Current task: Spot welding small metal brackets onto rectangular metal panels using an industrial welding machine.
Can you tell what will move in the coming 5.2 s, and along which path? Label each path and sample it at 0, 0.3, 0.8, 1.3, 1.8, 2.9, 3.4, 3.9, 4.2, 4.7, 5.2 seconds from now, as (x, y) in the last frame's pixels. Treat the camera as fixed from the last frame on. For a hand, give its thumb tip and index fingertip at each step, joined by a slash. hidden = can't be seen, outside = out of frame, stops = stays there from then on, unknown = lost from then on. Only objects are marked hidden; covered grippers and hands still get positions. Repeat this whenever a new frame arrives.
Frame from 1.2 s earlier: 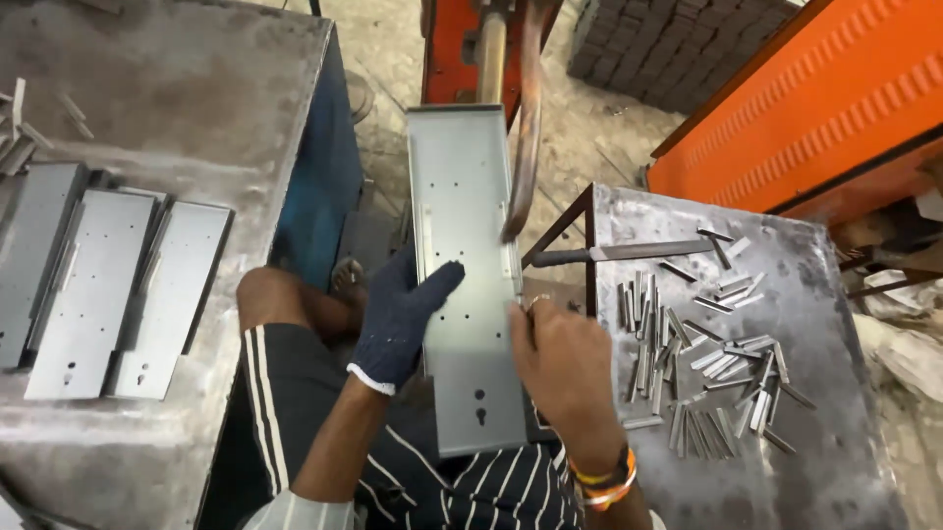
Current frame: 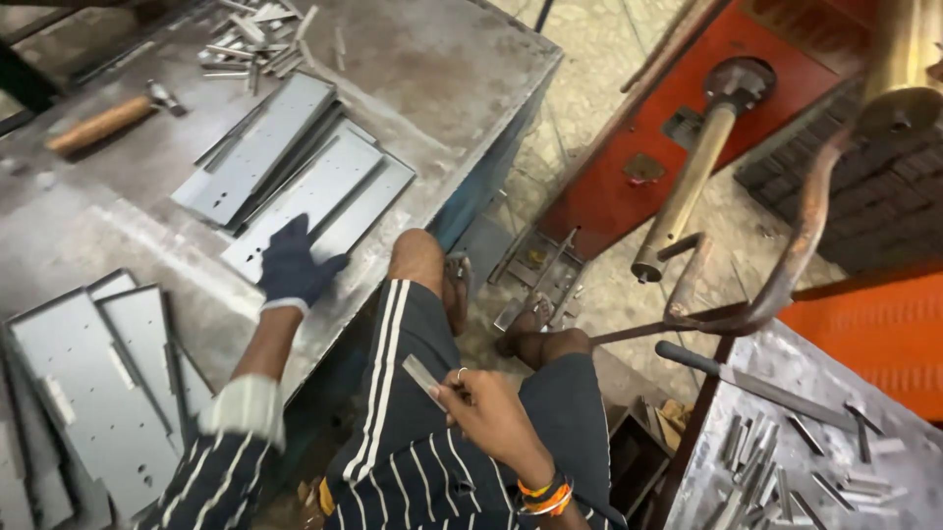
rectangular grey metal panel: (305, 202) (307, 220) (331, 235) (426, 199) (557, 367) (626, 391) (605, 381) (618, 372) (662, 381) (688, 396) (690, 349)
small metal bracket: (424, 378) (441, 371) (447, 366) (572, 357) hidden (598, 378) (577, 365) (615, 345) (647, 338) (665, 337) (671, 289)
small metal bracket: hidden hidden hidden hidden hidden (615, 365) (587, 367) (625, 365) (648, 374) (669, 360) (668, 348)
left hand: (337, 257)/(299, 219) (362, 251)/(348, 244) (343, 236)/(338, 235) (406, 210)/(391, 170) (508, 309)/(523, 301) (561, 368)/(564, 361) (558, 370)/(558, 355) (558, 354)/(554, 339) (595, 357)/(594, 340) (612, 345)/(613, 330) (624, 295)/(626, 280)
right hand: (435, 391)/(443, 404) (454, 385)/(463, 399) (459, 380)/(466, 393) (579, 380)/(578, 368) (695, 480)/(706, 493) (618, 374)/(624, 372) (588, 381)/(593, 376) (611, 357)/(641, 343) (640, 366)/(658, 352) (664, 355)/(666, 359) (658, 364)/(680, 330)

